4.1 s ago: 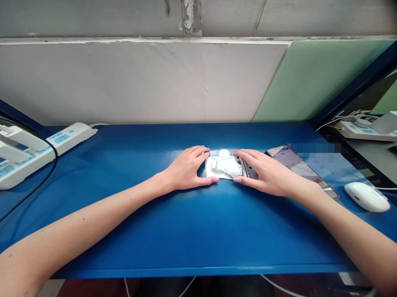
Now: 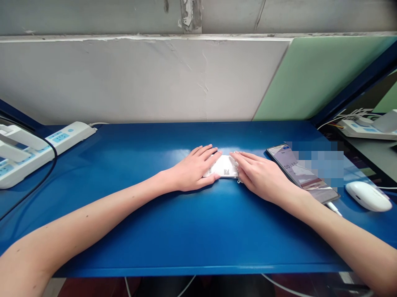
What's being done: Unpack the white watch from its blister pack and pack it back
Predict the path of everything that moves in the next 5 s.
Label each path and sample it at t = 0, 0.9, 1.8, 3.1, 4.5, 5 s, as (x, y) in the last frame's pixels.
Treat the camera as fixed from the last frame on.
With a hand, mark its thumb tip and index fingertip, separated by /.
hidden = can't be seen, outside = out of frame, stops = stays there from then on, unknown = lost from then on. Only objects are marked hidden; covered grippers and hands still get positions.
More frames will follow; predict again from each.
right hand: (238, 168)/(231, 156) (243, 167)/(231, 154) (240, 162)/(236, 165) (239, 165)/(235, 161) stops

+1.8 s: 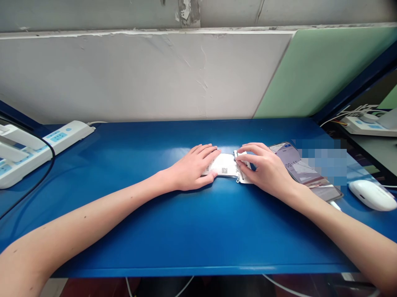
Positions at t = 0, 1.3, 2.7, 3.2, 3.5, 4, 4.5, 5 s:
right hand: (240, 161)/(236, 164) (239, 164)/(235, 159) (239, 164)/(236, 159) (240, 167)/(236, 159) (237, 169)/(235, 160) (235, 170)/(231, 165) (236, 167)/(232, 164) (239, 165)/(237, 159)

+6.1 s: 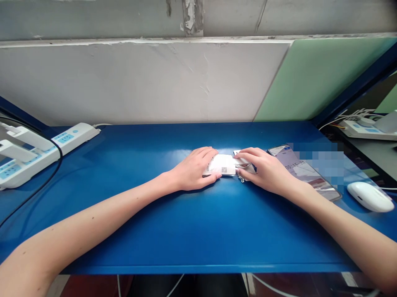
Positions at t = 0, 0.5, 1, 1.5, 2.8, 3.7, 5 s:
white wristwatch: (242, 163) (253, 154) (268, 140) (239, 129) (219, 139) (222, 140) (224, 138)
left hand: (220, 176)/(220, 155) (220, 175)/(220, 155) (219, 177)/(220, 156) (219, 179)/(219, 158) (226, 153)/(233, 166) (226, 155)/(238, 168) (227, 156)/(237, 162)
right hand: (238, 169)/(234, 160) (250, 159)/(249, 154) (260, 141)/(256, 145) (235, 117)/(226, 116) (217, 123)/(202, 123) (223, 116)/(203, 125) (216, 122)/(204, 120)

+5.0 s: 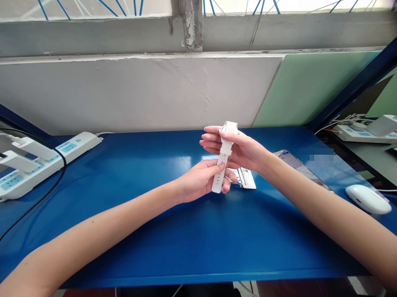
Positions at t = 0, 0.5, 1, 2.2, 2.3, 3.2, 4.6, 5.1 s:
white wristwatch: (226, 146) (227, 147) (225, 148) (225, 149) (227, 148) (246, 116) (223, 151) (223, 152)
left hand: (229, 163)/(239, 168) (234, 171)/(245, 171) (229, 170)/(241, 170) (230, 169)/(240, 170) (230, 169)/(240, 171) (217, 154)/(241, 171) (232, 164)/(235, 169) (233, 161)/(237, 169)
right hand: (218, 131)/(207, 129) (221, 126)/(206, 131) (230, 115)/(207, 128) (227, 123)/(208, 130) (227, 123)/(211, 129) (248, 106)/(250, 105) (217, 137)/(209, 134) (217, 136)/(207, 134)

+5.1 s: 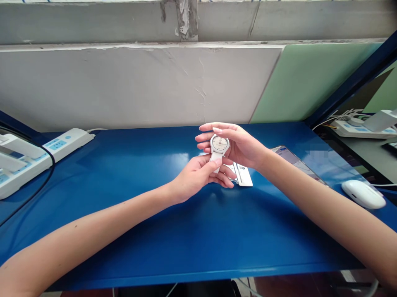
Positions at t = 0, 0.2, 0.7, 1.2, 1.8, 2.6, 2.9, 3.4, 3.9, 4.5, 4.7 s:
clear plastic watch pack with white card: (234, 172) (234, 172) (234, 172) (225, 170) (225, 172) (228, 172) (230, 173) stops
white wristwatch: (218, 148) (214, 141) (211, 144) (219, 142) (245, 153) (249, 159) (245, 161) (241, 167) (239, 169) stops
left hand: (229, 158)/(233, 166) (220, 152)/(223, 156) (210, 156)/(214, 155) (228, 189)/(230, 167) (222, 179)/(221, 163) (220, 175)/(223, 162) (221, 178)/(224, 165) (222, 180)/(226, 166) stops
right hand: (212, 131)/(202, 130) (215, 125)/(208, 125) (205, 139)/(210, 143) (221, 134)/(219, 135) (248, 148)/(246, 150) (249, 158)/(249, 158) (245, 156)/(243, 157) (242, 164)/(240, 165) (238, 167)/(236, 167) (244, 174)/(238, 166) (241, 174)/(236, 169)

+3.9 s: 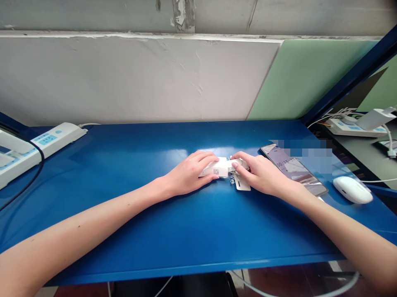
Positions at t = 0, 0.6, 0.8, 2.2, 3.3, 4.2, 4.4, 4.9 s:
right hand: (233, 164)/(231, 163) (239, 170)/(233, 162) (236, 170)/(232, 166) (241, 165)/(236, 163) (237, 172)/(226, 164) (239, 167)/(231, 159) (240, 163)/(235, 156) (233, 169)/(228, 159)

